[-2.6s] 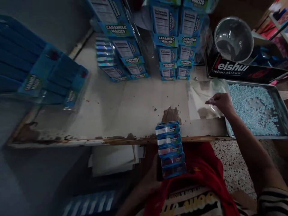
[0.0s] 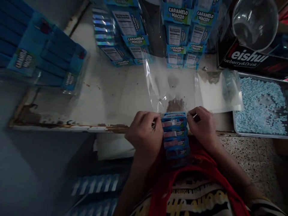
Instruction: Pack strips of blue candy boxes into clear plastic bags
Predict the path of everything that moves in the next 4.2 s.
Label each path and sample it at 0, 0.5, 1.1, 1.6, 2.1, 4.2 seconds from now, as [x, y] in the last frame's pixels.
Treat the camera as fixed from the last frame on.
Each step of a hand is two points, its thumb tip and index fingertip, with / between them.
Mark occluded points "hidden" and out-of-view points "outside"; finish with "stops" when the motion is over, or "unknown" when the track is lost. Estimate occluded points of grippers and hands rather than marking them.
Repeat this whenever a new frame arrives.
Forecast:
strip of blue candy boxes: [176, 137] [178, 138] [180, 136] [180, 138] [177, 135] [181, 128]
clear plastic bag: [170, 87] [173, 92] [172, 90] [168, 96] [170, 95] [181, 127]
left hand: [155, 115]/[160, 119] [159, 118]/[163, 121] [167, 116]/[164, 116] [166, 125]/[166, 125] [163, 122]/[164, 121] [180, 155]/[168, 137]
right hand: [190, 115]/[187, 119] [193, 119]/[190, 123] [193, 117]/[189, 119] [191, 123]/[189, 125] [189, 119]/[188, 119] [193, 156]/[196, 139]

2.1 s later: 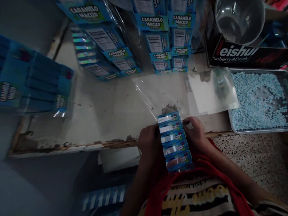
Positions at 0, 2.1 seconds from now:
strip of blue candy boxes: [175, 141] [177, 133]
clear plastic bag: [161, 102] [177, 134]
left hand: [158, 131]/[159, 128] [179, 162]/[166, 145]
right hand: [184, 124]/[183, 125] [192, 161]/[192, 144]

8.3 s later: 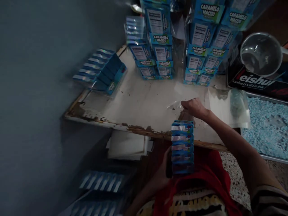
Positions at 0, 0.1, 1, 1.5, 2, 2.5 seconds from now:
clear plastic bag: [182, 101] [181, 105] [187, 106] [184, 102] [184, 106] [181, 106]
left hand: [179, 182]/[176, 146] [169, 174]/[174, 150] [172, 114]/[173, 117] [169, 122]/[172, 122] [169, 133]/[170, 133] [168, 130]/[168, 129]
right hand: [186, 108]/[185, 108] [184, 109]/[184, 110] [194, 121]/[194, 124] [195, 122]/[194, 128] [197, 136]/[193, 133] [194, 129]/[190, 130]

